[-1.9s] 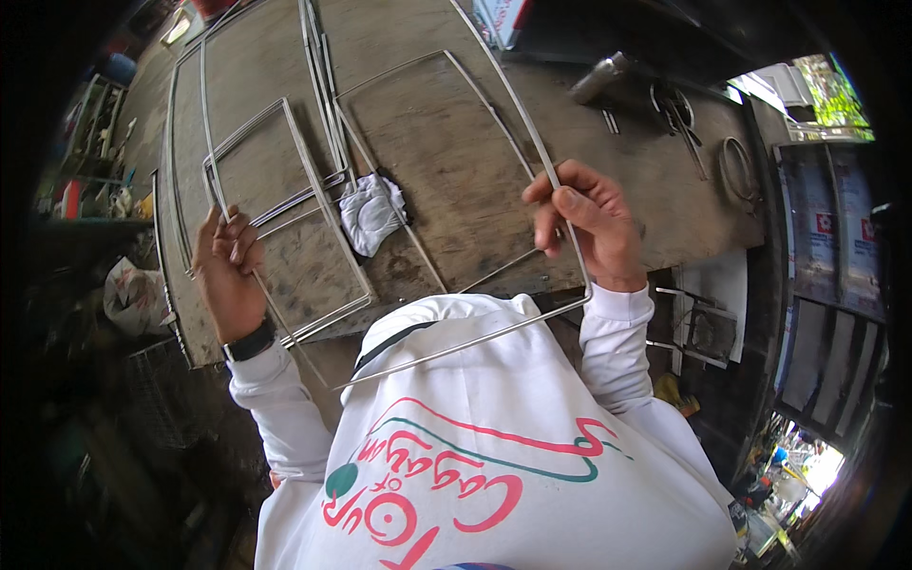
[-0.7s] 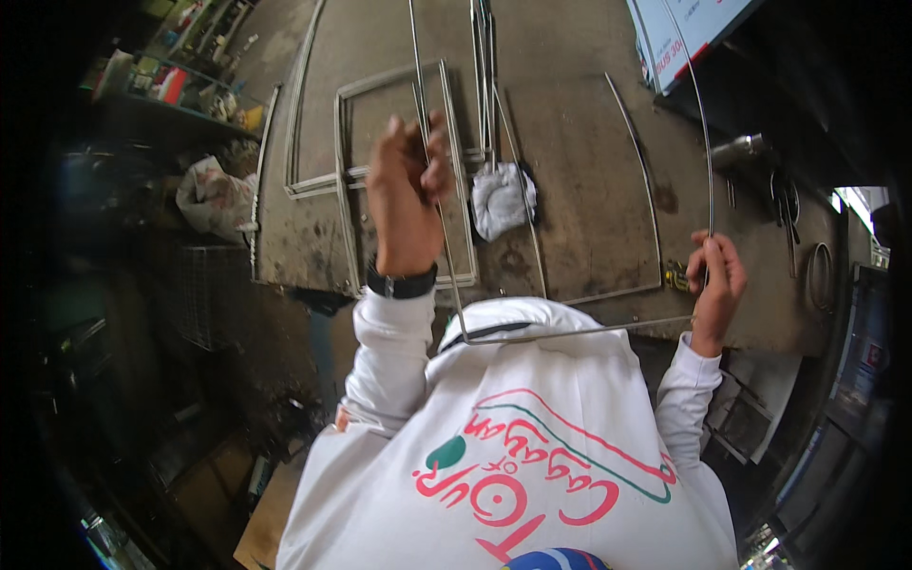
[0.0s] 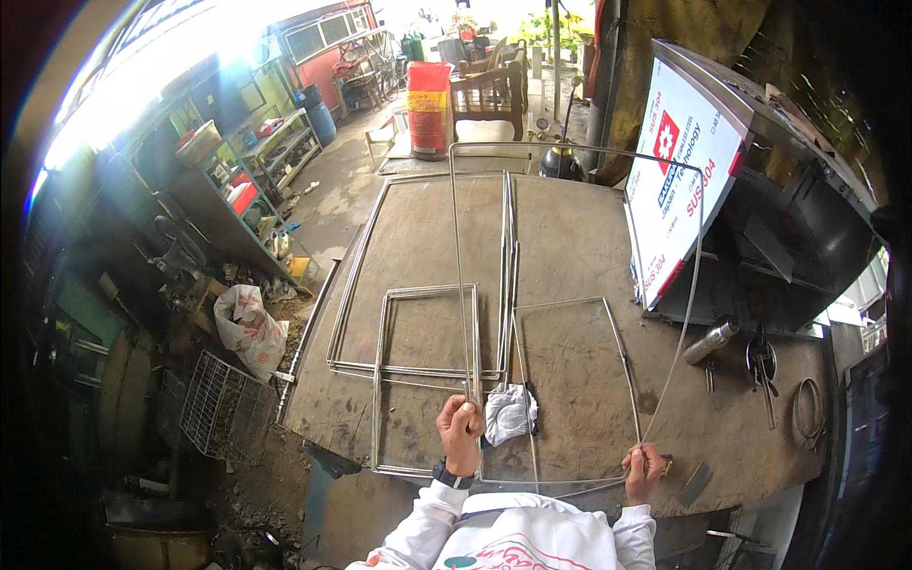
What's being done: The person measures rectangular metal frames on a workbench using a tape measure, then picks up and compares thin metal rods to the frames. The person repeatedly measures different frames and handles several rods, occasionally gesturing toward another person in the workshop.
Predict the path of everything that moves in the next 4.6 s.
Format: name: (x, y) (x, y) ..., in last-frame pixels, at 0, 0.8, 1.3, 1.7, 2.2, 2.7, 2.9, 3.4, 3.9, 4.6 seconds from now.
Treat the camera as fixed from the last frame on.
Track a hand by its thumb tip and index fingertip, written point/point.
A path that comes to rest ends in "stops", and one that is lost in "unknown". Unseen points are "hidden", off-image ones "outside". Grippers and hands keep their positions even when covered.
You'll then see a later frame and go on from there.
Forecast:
rectangular metal rod frame: (567, 316) (595, 315) (585, 315) (586, 315) (578, 345) (570, 358) (568, 359) (562, 363) (575, 342) (565, 340)
left hand: (468, 405)/(469, 406) (477, 410)/(477, 412) (470, 412)/(472, 416) (472, 410)/(475, 413) (485, 387)/(497, 379) (489, 391)/(497, 389) (489, 389)/(495, 388) (489, 389)/(492, 384) (542, 416)/(542, 411) (549, 425)/(545, 420)
right hand: (637, 451)/(633, 457) (641, 454)/(636, 459) (638, 454)/(632, 459) (638, 455)/(632, 460) (659, 443)/(655, 459) (663, 439)/(664, 455) (661, 435)/(663, 451) (658, 425)/(664, 440) (692, 321)/(694, 317) (692, 309)/(681, 314)

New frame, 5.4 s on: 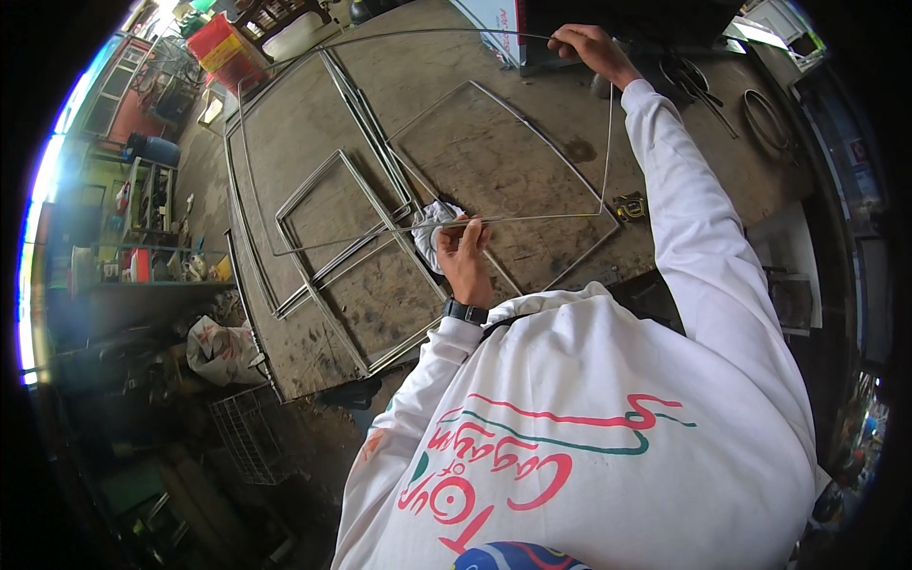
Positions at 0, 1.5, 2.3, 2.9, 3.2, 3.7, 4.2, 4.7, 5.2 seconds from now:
rectangular metal rod frame: (428, 128) (435, 131) (468, 148) (504, 204) (504, 211) (505, 206) (481, 204) (476, 173) (505, 189)
left hand: (472, 222)/(464, 218) (476, 221)/(469, 218) (486, 229)/(480, 227) (513, 270)/(508, 270) (514, 270)/(512, 269) (508, 270)/(508, 269) (484, 247)/(485, 250) (448, 224)/(447, 226) (467, 231)/(461, 235)
right hand: (558, 32)/(551, 43) (566, 45)/(562, 56) (578, 80)/(578, 85) (605, 151)/(605, 142) (645, 205)/(657, 184) (624, 224)/(630, 208) (603, 254)/(600, 255) (592, 250)/(595, 247) (590, 266)/(594, 265)

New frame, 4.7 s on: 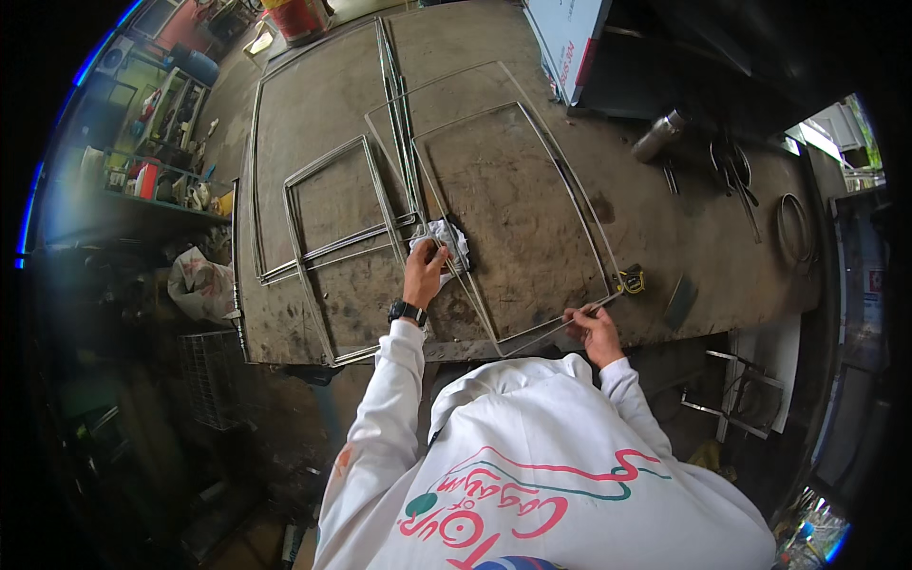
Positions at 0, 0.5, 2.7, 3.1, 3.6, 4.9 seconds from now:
rectangular metal rod frame: (492, 204) (516, 223) hidden hidden hidden hidden
stack of small rectangular metal frames: (351, 247) (351, 247) (491, 208) (491, 225) (496, 219) (499, 103)
left hand: (449, 248)/(447, 248) (466, 254)/(460, 256) (425, 237)/(431, 247) (495, 232)/(484, 236) (472, 243)/(461, 244) (450, 128)/(436, 110)
right hand: (580, 312)/(584, 309) (574, 323)/(579, 322) (571, 255)/(578, 269) (573, 259)/(577, 260) (572, 262)/(576, 263) (567, 145)/(575, 146)

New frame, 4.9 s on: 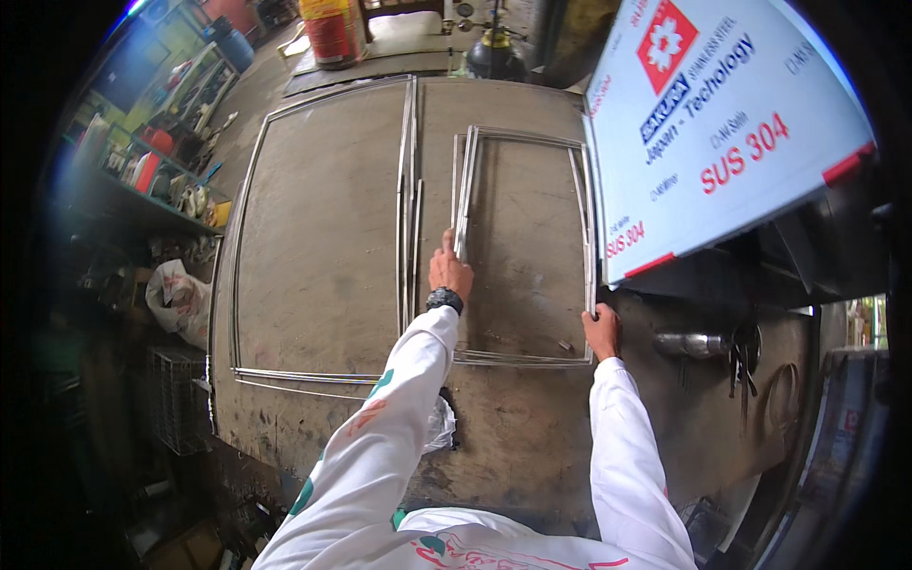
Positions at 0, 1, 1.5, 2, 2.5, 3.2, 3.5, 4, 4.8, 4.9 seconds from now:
stack of small rectangular metal frames: (524, 245) (534, 267) (534, 267) (534, 267) (534, 267) (534, 267) (534, 267) (534, 267) hidden hidden
white cloth rag: (439, 423) (439, 423) (462, 469) (487, 484) (465, 507) (465, 526) (476, 508) (656, 456) hidden hidden
left hand: (460, 265)/(449, 237) (373, 486)/(375, 483) (307, 469)/(310, 467) (307, 427)/(308, 429) (430, 468)/(420, 462) (424, 461)/(418, 458) (379, 427)/(371, 431) (398, 456)/(389, 458) (366, 551)/(375, 552) (389, 566)/(397, 565)
right hand: (586, 310)/(594, 310) (474, 454)/(482, 439) (461, 466)/(467, 458) (483, 479)/(491, 471) (472, 510)/(481, 507) (476, 524)/(482, 520) (486, 504)/(494, 502) (635, 485)/(625, 485) (379, 357)/(382, 319) (376, 355)/(376, 315)

